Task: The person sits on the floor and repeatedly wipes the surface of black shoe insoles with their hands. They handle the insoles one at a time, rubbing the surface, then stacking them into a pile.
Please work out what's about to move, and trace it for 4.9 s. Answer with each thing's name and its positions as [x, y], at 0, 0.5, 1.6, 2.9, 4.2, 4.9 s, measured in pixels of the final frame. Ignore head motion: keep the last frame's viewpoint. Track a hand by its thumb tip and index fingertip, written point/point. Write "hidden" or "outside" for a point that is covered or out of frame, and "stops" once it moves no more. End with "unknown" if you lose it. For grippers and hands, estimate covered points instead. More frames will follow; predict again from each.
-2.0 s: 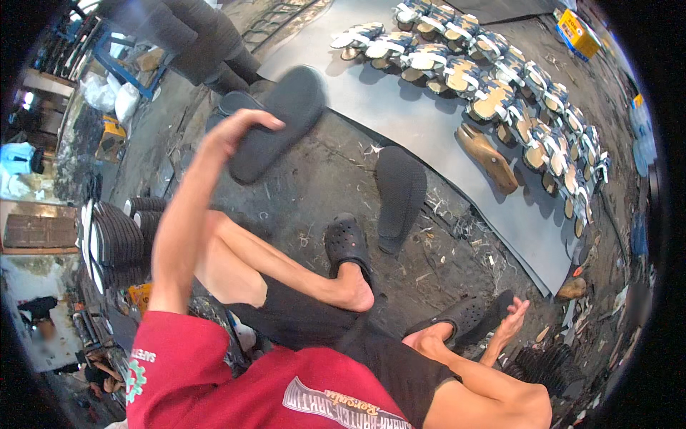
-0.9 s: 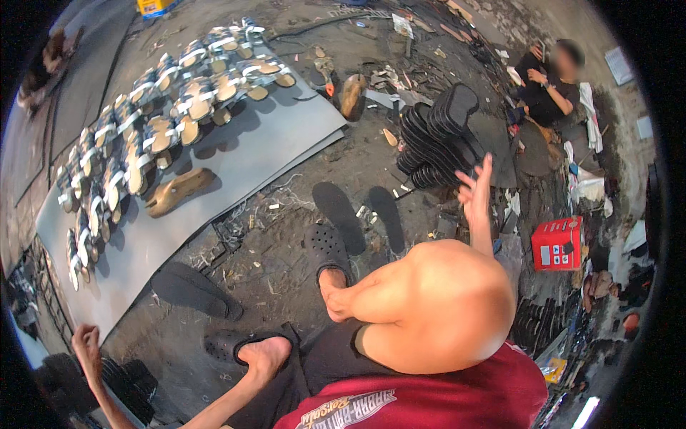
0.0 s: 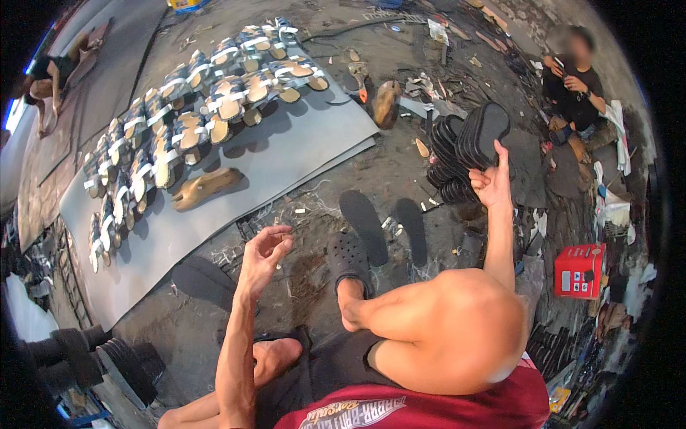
stack of black soles: [482, 136] [482, 151] [306, 283] [281, 218] [287, 226] [285, 225]
black insole with white label: [364, 226] [364, 226] [364, 226] [370, 201] [281, 220] [282, 221]
left hand: [292, 240]/[291, 228] [320, 218]/[299, 190] [324, 289]/[277, 268] [283, 217]/[280, 212] [276, 199]/[259, 176] [276, 196]/[262, 175]
right hand: [499, 140]/[480, 155] [491, 157]/[464, 151] [253, 248]/[238, 223] [391, 195]/[361, 199] [304, 267]/[301, 226] [304, 273]/[305, 232]

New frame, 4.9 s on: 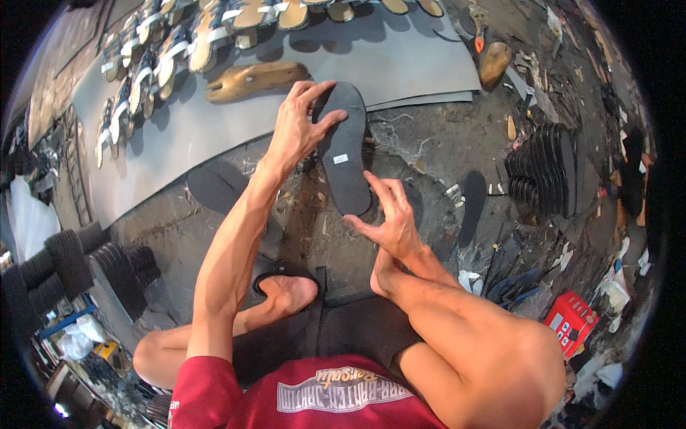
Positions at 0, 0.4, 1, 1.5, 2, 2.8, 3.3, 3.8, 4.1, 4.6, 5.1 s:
left hand: [346, 115]/[333, 84] [346, 112]/[332, 81] [344, 115]/[337, 87] [350, 173]/[354, 126] [367, 172]/[357, 137] [352, 187]/[353, 142] [351, 177]/[352, 139] [377, 160]/[364, 132] stops
right hand: [350, 218]/[368, 172] [349, 216]/[369, 174] [350, 215]/[368, 174] [409, 145]/[403, 144] [317, 76]/[322, 88] [364, 120]/[367, 97] [383, 85]/[373, 87] [305, 93]/[314, 102] [304, 80]/[312, 90] [307, 85]/[317, 94] [304, 96]/[315, 104]

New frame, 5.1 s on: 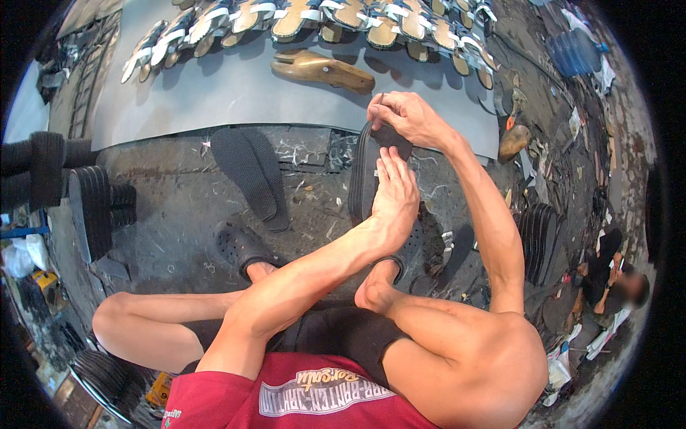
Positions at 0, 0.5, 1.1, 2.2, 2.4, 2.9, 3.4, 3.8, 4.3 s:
stack of black soles: [369, 174] [369, 174] [369, 174] [369, 174] [369, 174] [369, 174] [369, 174] [378, 156] [377, 163]
left hand: [402, 187]/[396, 163] [398, 184]/[394, 165] [375, 198]/[396, 151] [388, 156]/[414, 135] [381, 168]/[413, 134] [379, 183]/[414, 135] [379, 182]/[410, 130] [396, 216]/[358, 166] [304, 158]/[277, 131]
right hand: [372, 107]/[374, 118] [407, 92]/[402, 99] [397, 209]/[396, 202] [367, 179]/[370, 164] [366, 185]/[368, 175] [383, 238]/[380, 234] [439, 172]/[429, 177] [369, 192]/[400, 177] [368, 197]/[403, 172]

